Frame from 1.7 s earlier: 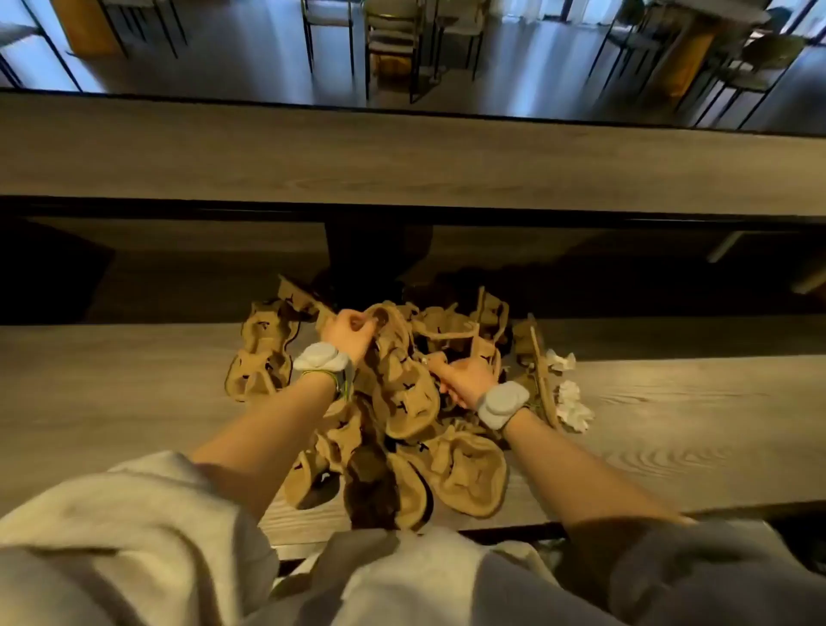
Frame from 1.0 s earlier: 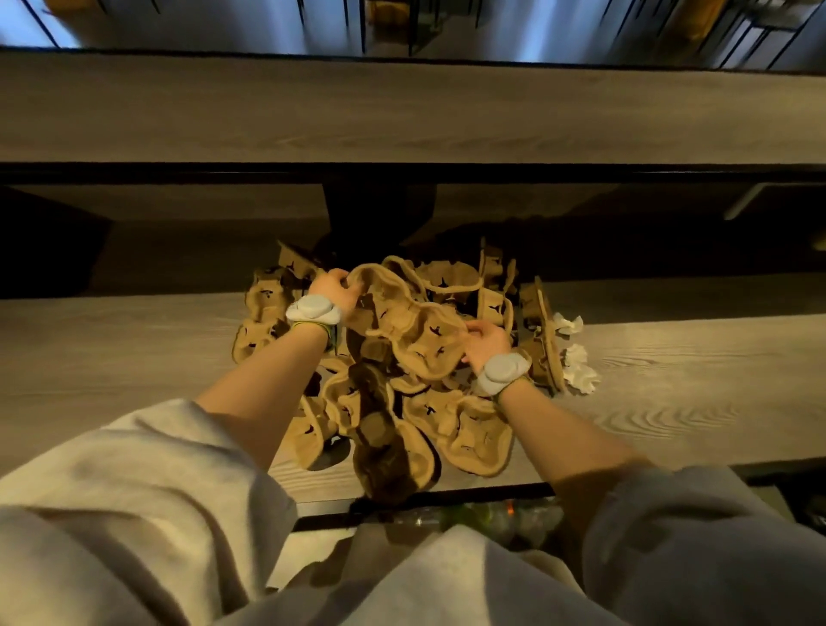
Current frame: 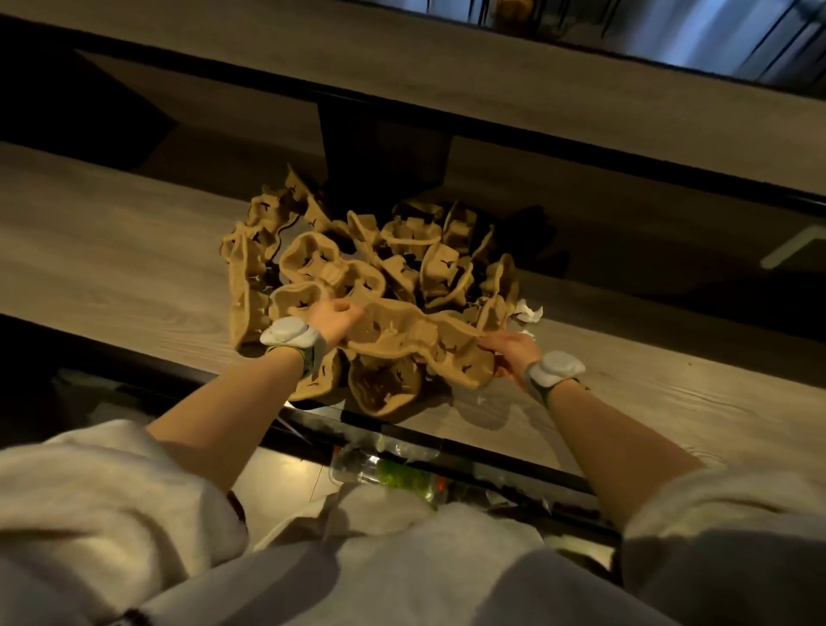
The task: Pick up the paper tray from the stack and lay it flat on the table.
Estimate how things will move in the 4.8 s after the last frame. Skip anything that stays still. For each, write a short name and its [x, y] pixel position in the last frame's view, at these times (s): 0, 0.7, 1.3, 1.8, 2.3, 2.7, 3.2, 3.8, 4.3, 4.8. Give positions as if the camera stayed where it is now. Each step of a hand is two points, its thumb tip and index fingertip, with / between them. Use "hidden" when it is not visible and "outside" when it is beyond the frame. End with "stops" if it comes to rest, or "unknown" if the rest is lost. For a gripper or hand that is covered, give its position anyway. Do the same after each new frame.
brown two-cup paper tray: [419, 341] [458, 414] [442, 387] stops
brown two-cup paper tray: [497, 294] [497, 294] [497, 294] [497, 294] [497, 294] [506, 300] [494, 272] [483, 268] [459, 286] [436, 343]
left hand: [362, 307]/[361, 319] [405, 361]/[397, 389] [374, 311]/[361, 330] [395, 324]/[364, 341] [477, 305]/[459, 312] [479, 308]/[463, 307] [473, 261]/[458, 268] [443, 242]/[436, 244] [418, 260]/[419, 261] [397, 300]/[400, 302]
right hand: [477, 344]/[476, 344] [506, 393]/[509, 398] [499, 371]/[505, 376] [488, 366]/[492, 377] [519, 338]/[514, 358] [543, 346]/[534, 363] [536, 318]/[526, 329] [540, 274]/[521, 292] [513, 277]/[498, 291] [489, 336]/[481, 348]

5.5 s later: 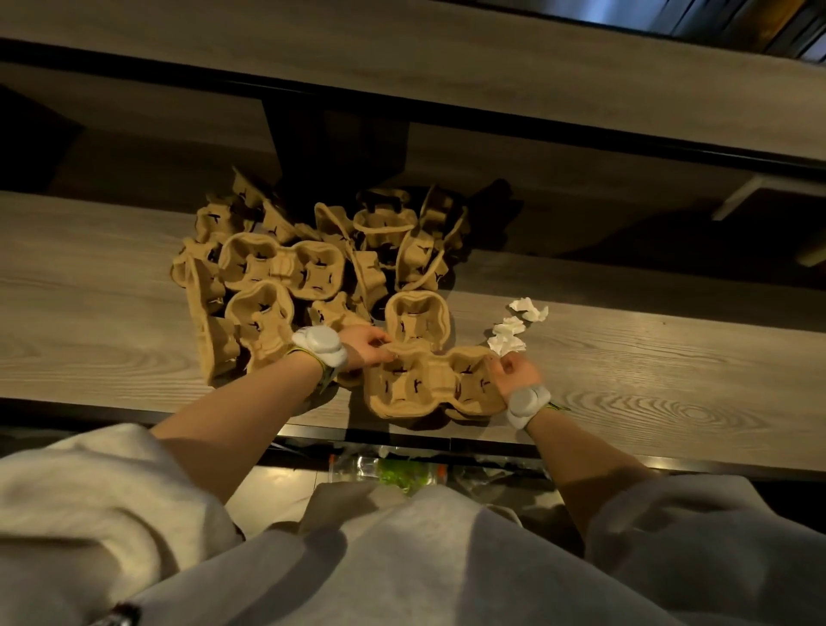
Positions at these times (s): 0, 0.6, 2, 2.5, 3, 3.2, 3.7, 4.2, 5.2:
brown two-cup paper tray: [435, 382] [440, 382] [408, 374] stops
brown two-cup paper tray: [209, 319] [209, 319] [209, 319] [194, 305] [192, 303] [184, 295] [273, 259] [314, 268] [418, 353]
left hand: [396, 353]/[394, 348] [402, 366]/[386, 340] [257, 271]/[246, 289] [233, 308]/[225, 333] [211, 309]/[209, 322] [172, 303]/[188, 313] [229, 284]/[235, 275] [288, 266]/[266, 247] [361, 321]/[355, 328]
right hand: [491, 357]/[500, 377] [500, 359]/[508, 367] [458, 323]/[469, 331] [405, 306]/[411, 304] [374, 301]/[378, 306] [366, 287]/[366, 307] [321, 216]/[332, 248] [382, 261]/[374, 267] [467, 337]/[475, 352]

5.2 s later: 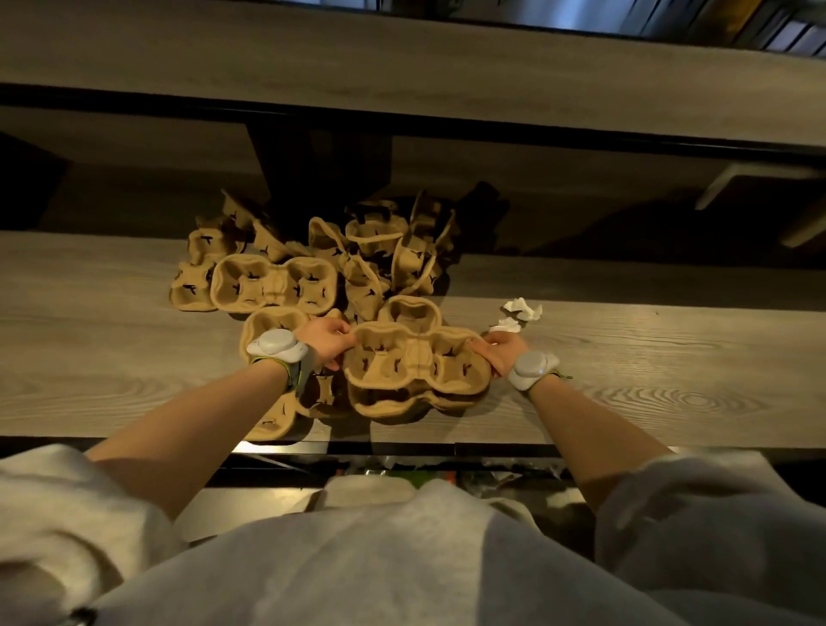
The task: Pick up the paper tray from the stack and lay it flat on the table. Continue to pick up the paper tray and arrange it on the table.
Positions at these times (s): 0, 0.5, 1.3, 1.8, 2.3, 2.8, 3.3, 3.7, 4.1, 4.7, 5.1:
brown two-cup paper tray: [417, 360] [425, 370] [421, 372] [407, 376] stops
brown two-cup paper tray: [272, 372] [272, 372] [272, 372] [272, 372] [268, 371] [268, 339] [307, 325] [339, 314] [381, 315] [426, 351] [422, 368]
left hand: [358, 333]/[353, 340] [370, 346]/[362, 357] [370, 359]/[346, 379] [319, 313]/[298, 349] [246, 374]/[237, 382] [218, 323]/[219, 326] [281, 315]/[284, 316] [294, 307]/[293, 317] [321, 309]/[322, 320] [367, 323]/[364, 336] [365, 335]/[358, 346]
right hand: [465, 340]/[473, 355] [472, 351]/[489, 366] [470, 357]/[480, 375] [474, 323]/[476, 350] [406, 288]/[392, 305] [380, 296]/[377, 315] [352, 279]/[351, 290] [394, 287]/[388, 297] [435, 294]/[426, 303] [481, 323]/[480, 342] [480, 347]/[492, 368]

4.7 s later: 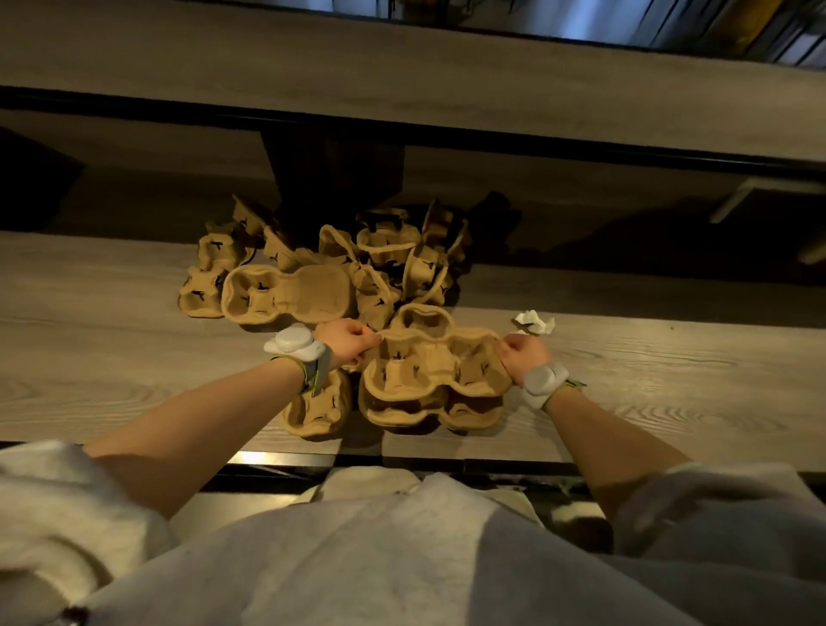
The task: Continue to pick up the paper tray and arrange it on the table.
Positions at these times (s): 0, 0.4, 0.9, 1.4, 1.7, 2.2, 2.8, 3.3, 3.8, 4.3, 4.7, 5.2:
brown two-cup paper tray: [436, 364] [432, 382] [428, 391] [425, 389] [428, 385] [425, 396] [425, 396] [425, 396] [425, 396] [425, 396] [425, 396] hidden
brown two-cup paper tray: [287, 294] [287, 294] [287, 294] [287, 294] [287, 294] [286, 293] [283, 294] [293, 296] [325, 312] [403, 338] [434, 375] [426, 382]
left hand: [377, 334]/[374, 348] [375, 347]/[367, 357] [379, 364]/[372, 354] [373, 358]/[362, 383] [373, 355]/[356, 380] [284, 293]/[277, 310] [249, 288]/[215, 286] [226, 272]/[227, 283] [269, 287]/[261, 300] [345, 317]/[340, 329] [385, 349]/[377, 360] [382, 351]/[364, 359]
right hand: [493, 338]/[491, 357] [491, 362]/[504, 384] [486, 371]/[509, 393] [484, 375]/[491, 405] [488, 365]/[494, 396] [425, 305]/[432, 330] [337, 295]/[348, 317] [332, 274]/[344, 289] [374, 297]/[382, 302] [458, 319]/[457, 317] [487, 349]/[487, 360] [491, 359]/[498, 385]

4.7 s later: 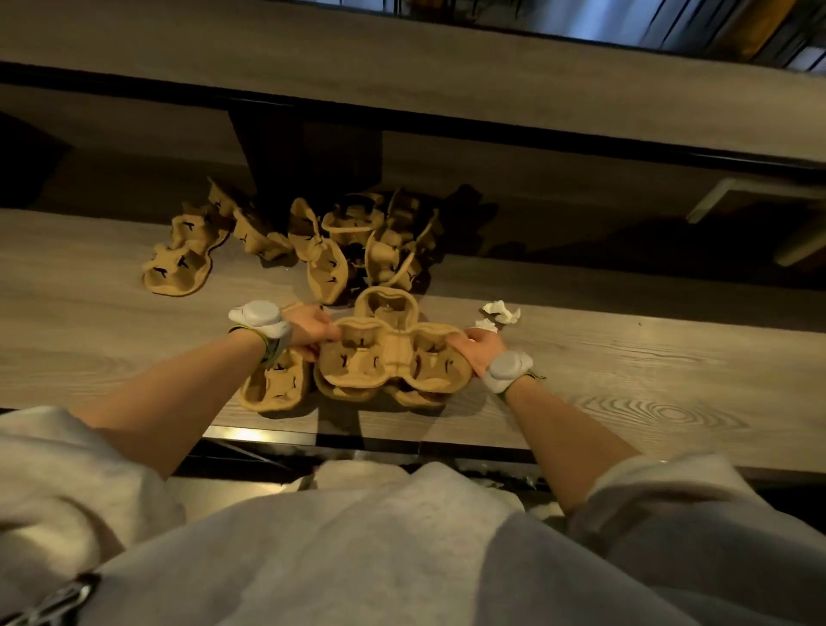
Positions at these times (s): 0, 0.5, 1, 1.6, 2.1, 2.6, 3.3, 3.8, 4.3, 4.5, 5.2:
brown two-cup paper tray: [394, 358] [387, 365] [388, 366] [387, 362] [381, 371] [381, 371] [381, 371] [381, 371] [381, 371] [381, 371] hidden
brown two-cup paper tray: [318, 250] [318, 250] [318, 250] [318, 250] [318, 250] [322, 252] [329, 272] [348, 289] [370, 313] [378, 321] [377, 354]
left hand: [344, 330]/[335, 340] [342, 332]/[325, 340] [339, 327]/[317, 348] [337, 324]/[323, 338] [291, 267]/[298, 301] [260, 293]/[273, 312] [261, 257]/[269, 268] [288, 260]/[296, 272] [312, 289]/[315, 310] [320, 297]/[318, 317] [315, 328]/[302, 356]
right hand: [444, 333]/[446, 345] [451, 345]/[457, 370] [444, 341]/[455, 361] [439, 337]/[444, 359] [389, 279]/[393, 293] [342, 283]/[353, 293] [358, 260]/[366, 271] [384, 281]/[382, 283] [413, 307]/[411, 310] [428, 311]/[433, 315] [438, 330]/[442, 349]

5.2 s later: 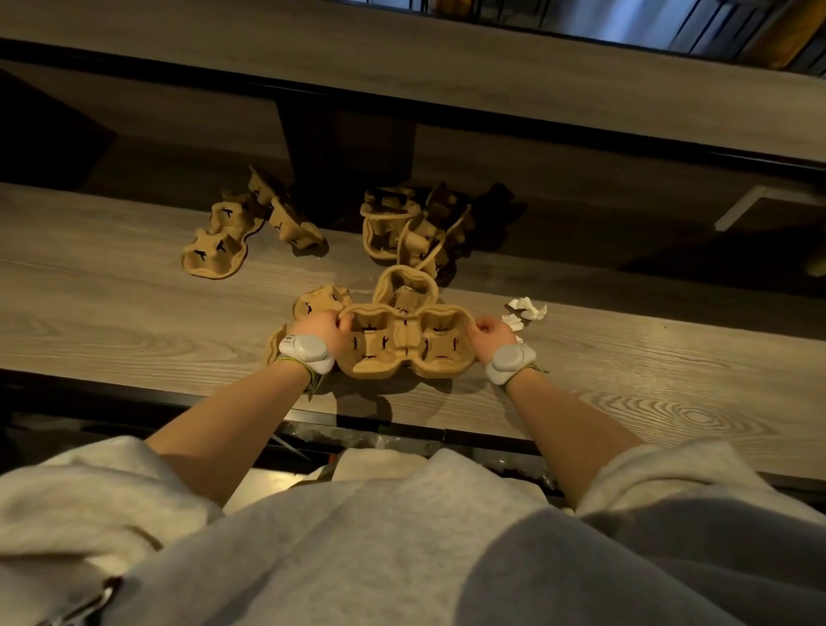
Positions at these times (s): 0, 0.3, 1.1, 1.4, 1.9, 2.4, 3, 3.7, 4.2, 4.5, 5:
brown two-cup paper tray: [390, 212] [390, 212] [390, 212] [390, 212] [393, 206] [375, 190] [377, 260] [404, 318] [408, 329] stops
left hand: [348, 312]/[335, 339] [351, 319]/[331, 354] [351, 316]/[341, 326] [361, 276]/[344, 301] [381, 208]/[381, 223] [356, 210]/[357, 217] [334, 237]/[342, 250] [375, 276]/[370, 285] [380, 290]/[369, 292] [380, 290]/[362, 288] [379, 291]/[361, 295]
right hand: [467, 319]/[471, 339] [460, 332]/[473, 335] [463, 342]/[470, 363] [466, 327]/[464, 353] [477, 310]/[467, 338] [470, 290]/[466, 316] [466, 248]/[435, 272] [459, 310]/[459, 324] [461, 317]/[467, 334] stops

